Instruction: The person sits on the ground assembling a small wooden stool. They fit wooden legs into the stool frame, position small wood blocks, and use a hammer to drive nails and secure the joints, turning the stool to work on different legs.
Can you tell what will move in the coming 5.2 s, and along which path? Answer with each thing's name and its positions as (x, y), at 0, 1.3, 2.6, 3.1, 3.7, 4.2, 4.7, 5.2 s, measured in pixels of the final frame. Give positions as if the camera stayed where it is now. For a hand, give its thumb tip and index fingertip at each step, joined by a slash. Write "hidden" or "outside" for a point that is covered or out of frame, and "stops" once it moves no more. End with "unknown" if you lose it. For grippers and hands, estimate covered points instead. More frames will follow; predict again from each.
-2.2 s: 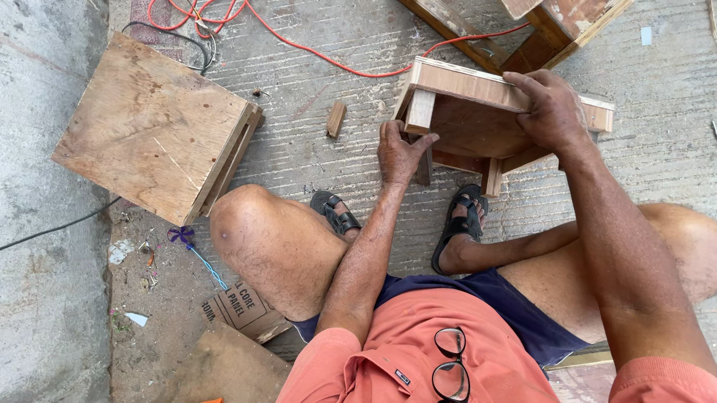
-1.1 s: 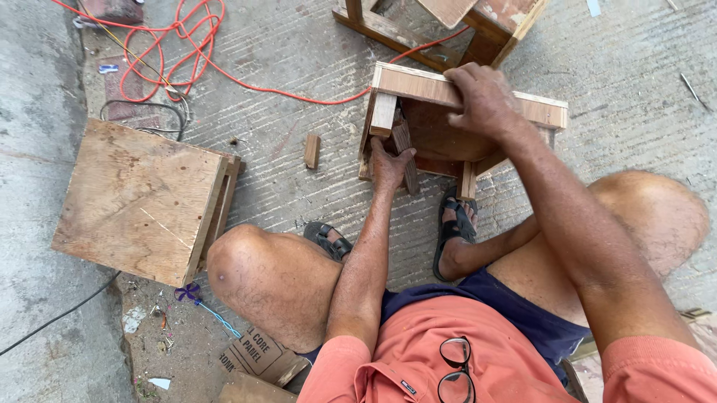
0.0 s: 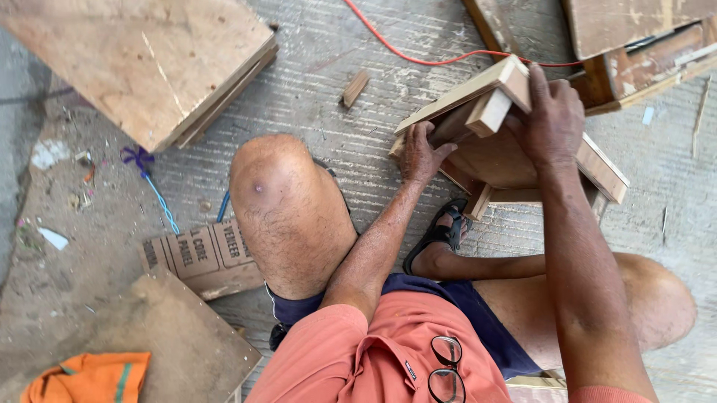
small wooden stool: (506, 140) (504, 152) hidden hidden (507, 145) (535, 157) stops
long dark wooden batten: (450, 125) (450, 138) hidden hidden (434, 147) stops
left hand: (459, 147)/(432, 124) (452, 157)/(432, 152) (274, 202)/(279, 183) (227, 165)/(229, 165) (287, 97)/(288, 94) (515, 73)/(523, 66) unknown
right hand: (506, 118)/(533, 68) (510, 136)/(541, 88) unknown

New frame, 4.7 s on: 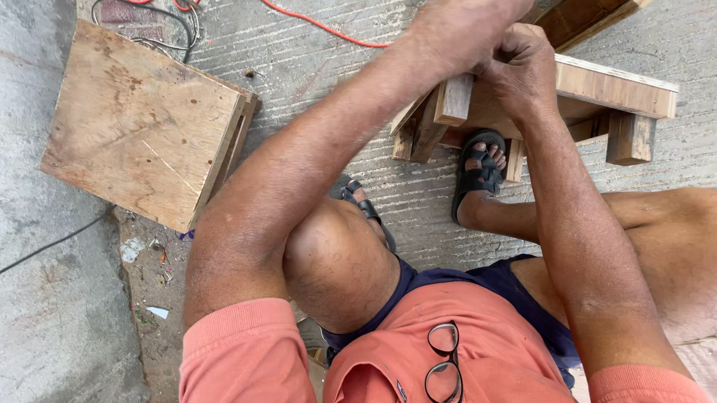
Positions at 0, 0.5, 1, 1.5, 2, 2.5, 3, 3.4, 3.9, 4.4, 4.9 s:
small wooden stool: (549, 103) (545, 107) (544, 109) (540, 110) stops
wooden-handled hammer: hidden hidden (281, 153) (359, 62) (407, 72) (385, 42) (378, 77) (404, 84) (397, 83) (376, 77) (402, 99)
right hand: (467, 59)/(480, 53) (467, 62)/(479, 59) (458, 60)/(469, 58) (443, 57)/(451, 55) (436, 60)/(444, 59) (443, 64)/(448, 58) (460, 88)/(464, 30) (460, 79)/(472, 51) (462, 69)/(467, 54) (467, 68)/(473, 53) (468, 68)/(473, 60)

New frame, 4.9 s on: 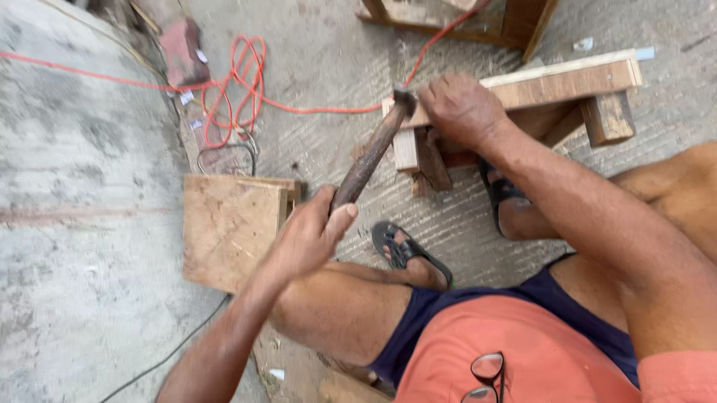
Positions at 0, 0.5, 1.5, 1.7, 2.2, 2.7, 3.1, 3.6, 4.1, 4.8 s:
small wooden stool: (515, 114) (515, 113) (515, 115) (514, 114) (514, 116) (518, 112) (513, 108) (506, 112) (487, 117) (487, 115)
wooden-handled hammer: (370, 159) (322, 116) (172, 117) (294, 156) (351, 159) (305, 205) (387, 180) (398, 181) (340, 198) (376, 190)
left hand: (349, 206)/(338, 201) (318, 197)/(313, 209) (258, 218)/(262, 203) (334, 201)/(326, 197) (339, 193)/(330, 193) (310, 234)/(328, 222) (382, 212)/(405, 215) (369, 213)/(391, 213) (359, 226)/(381, 224) (396, 223)/(418, 228)
right hand: (437, 104)/(436, 97) (435, 105)/(433, 100) (437, 109)/(435, 101) (433, 107)/(431, 99) (437, 108)/(434, 97) (456, 139)/(448, 86) (463, 131)/(457, 80) (460, 137)/(450, 85) (433, 146)/(418, 106) (449, 153)/(420, 97)

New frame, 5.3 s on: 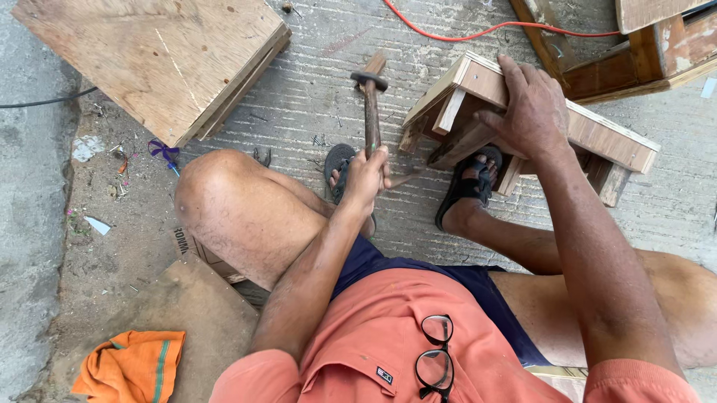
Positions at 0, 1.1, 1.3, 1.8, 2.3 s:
small wooden stool: (527, 129) (514, 113) (510, 115) (511, 119) (554, 138)
wooden-handled hammer: (371, 125) (358, 104) stops
small split piece of pale wood: (402, 178) (421, 170) (425, 175) (466, 174) (474, 154)
left hand: (381, 147)/(383, 155) (409, 169)/(410, 166) (412, 173)/(414, 172) (468, 190)/(466, 174) (470, 177)/(463, 150)
right hand: (478, 121)/(503, 57) (535, 90)/(546, 51) (540, 95)/(547, 55) (531, 104)/(539, 70) (647, 149)/(649, 108)

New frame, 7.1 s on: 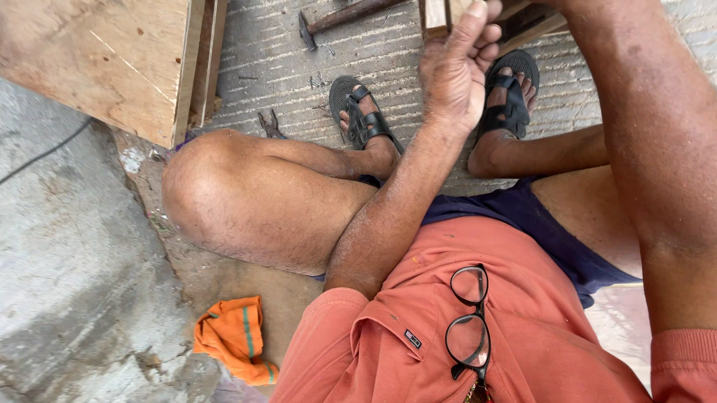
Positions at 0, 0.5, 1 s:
small split piece of pale wood: (459, 13) outside outside
left hand: (474, 19)/(480, 14) (499, 17)/(512, 13) (527, 9)/(539, 3)

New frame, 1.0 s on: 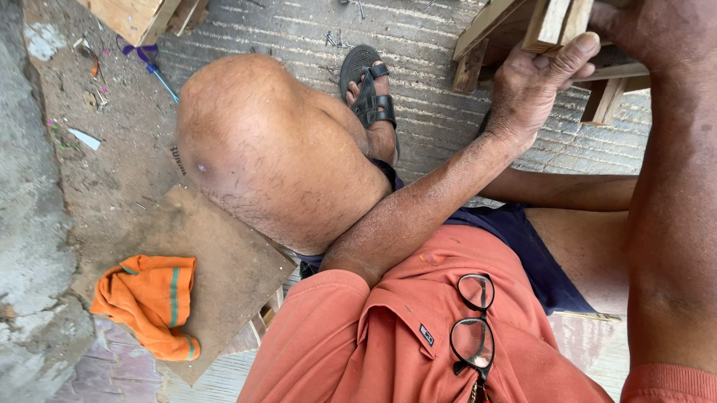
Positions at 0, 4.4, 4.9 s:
small wooden stool: (560, 45) hidden (559, 24)
small split piece of pale wood: (577, 22) (501, 28) outside
left hand: (581, 53)/(580, 52) (510, 53)/outside (467, 12)/outside

